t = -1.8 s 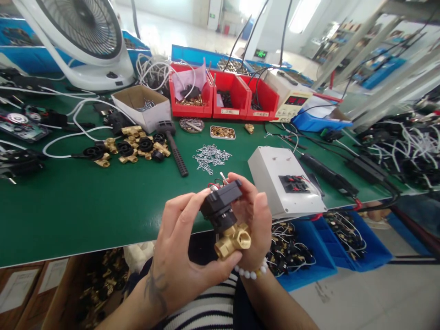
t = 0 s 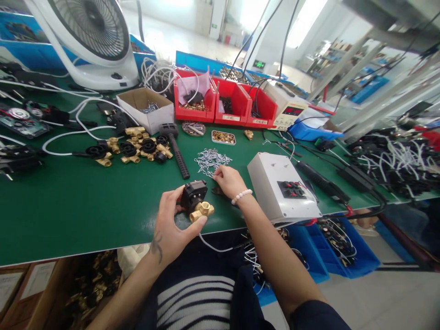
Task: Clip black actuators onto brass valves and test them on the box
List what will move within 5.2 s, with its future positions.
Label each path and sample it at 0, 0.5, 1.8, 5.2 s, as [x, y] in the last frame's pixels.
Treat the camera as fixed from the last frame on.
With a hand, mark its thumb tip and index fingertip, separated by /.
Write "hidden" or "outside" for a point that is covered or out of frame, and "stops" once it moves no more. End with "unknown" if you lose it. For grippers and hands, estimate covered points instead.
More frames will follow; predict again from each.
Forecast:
black actuator with brass valve: [197, 201] [207, 207] [199, 204] [196, 202]
left hand: [201, 214]/[188, 188] [209, 219]/[198, 187] [203, 216]/[191, 185] [208, 226]/[195, 183]
right hand: [215, 177]/[213, 178] [226, 175]/[222, 174] [217, 178]/[213, 179] unknown

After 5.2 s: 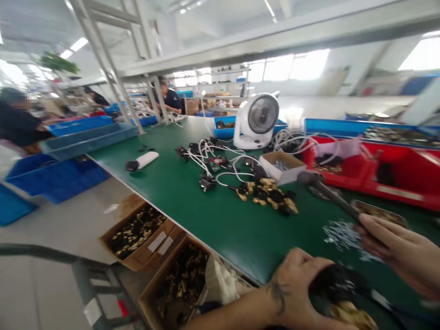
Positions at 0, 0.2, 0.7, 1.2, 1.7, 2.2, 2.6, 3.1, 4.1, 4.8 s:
black actuator with brass valve: [342, 295] [342, 298] [347, 303] [345, 311] [348, 307] [348, 307] [345, 311] [348, 310] [359, 321] [358, 312]
dark gray mallet: hidden outside outside outside hidden hidden outside outside [350, 285] hidden
small metal wire clip: hidden hidden [347, 303] [347, 302] [347, 302] [345, 300] [345, 302] [345, 303] hidden [356, 307]
left hand: outside/[337, 266] outside/[339, 270] [351, 328]/[346, 276] [349, 328]/[342, 275] [349, 329]/[343, 276] outside/[343, 277] outside/[345, 279] [348, 328]/[346, 280] outside/[337, 299] outside/[340, 283]

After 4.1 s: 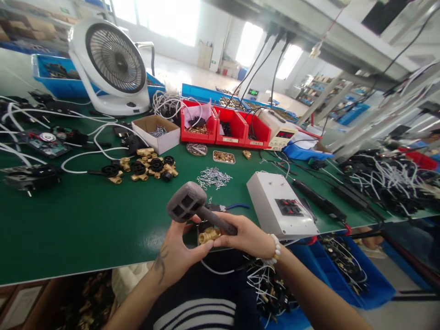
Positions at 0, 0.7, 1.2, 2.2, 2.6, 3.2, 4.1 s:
dark gray mallet: [199, 211] [281, 198] [286, 204] [294, 205] [293, 207] [259, 214] [250, 218]
left hand: [206, 238]/[198, 223] [210, 236]/[198, 212] [212, 238]/[202, 208] stops
right hand: [212, 246]/[202, 217] [274, 217]/[255, 223] [280, 228]/[282, 246] [270, 230]/[279, 244] [267, 228]/[276, 243] [257, 233]/[273, 245] [257, 232]/[272, 246]

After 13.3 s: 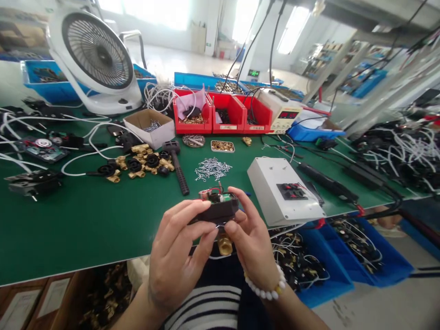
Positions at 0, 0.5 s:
left hand: [209, 226]/[214, 227] [206, 229]/[204, 223]
right hand: [225, 219]/[228, 190] [232, 209]/[225, 192]

